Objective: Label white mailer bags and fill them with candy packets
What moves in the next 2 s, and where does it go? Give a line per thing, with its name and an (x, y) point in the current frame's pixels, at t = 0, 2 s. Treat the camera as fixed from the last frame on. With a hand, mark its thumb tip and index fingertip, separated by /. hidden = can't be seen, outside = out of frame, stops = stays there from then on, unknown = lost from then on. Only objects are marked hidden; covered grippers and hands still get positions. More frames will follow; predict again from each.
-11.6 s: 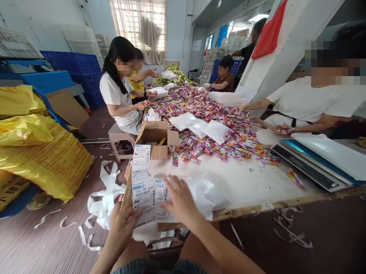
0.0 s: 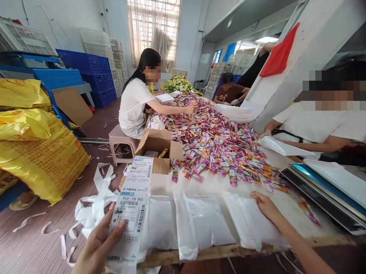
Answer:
filled white mailer bag: (253, 222) (256, 238)
left hand: (127, 218)/(124, 200) (134, 252)/(139, 240)
right hand: (257, 193)/(258, 198) (148, 237)/(148, 217)

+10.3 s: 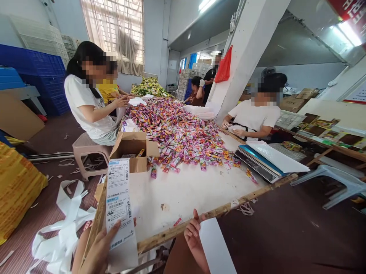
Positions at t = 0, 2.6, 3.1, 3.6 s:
strip of shipping labels: (119, 209) (126, 210) (126, 209) (126, 204)
flat white paper sheet: (216, 247) (205, 250) (203, 252) (207, 245)
left hand: (120, 217)/(123, 215) (129, 225)/(127, 225) stops
right hand: (202, 215)/(192, 215) (186, 220)/(175, 219) (185, 222)/(173, 222) (203, 227)/(197, 218)

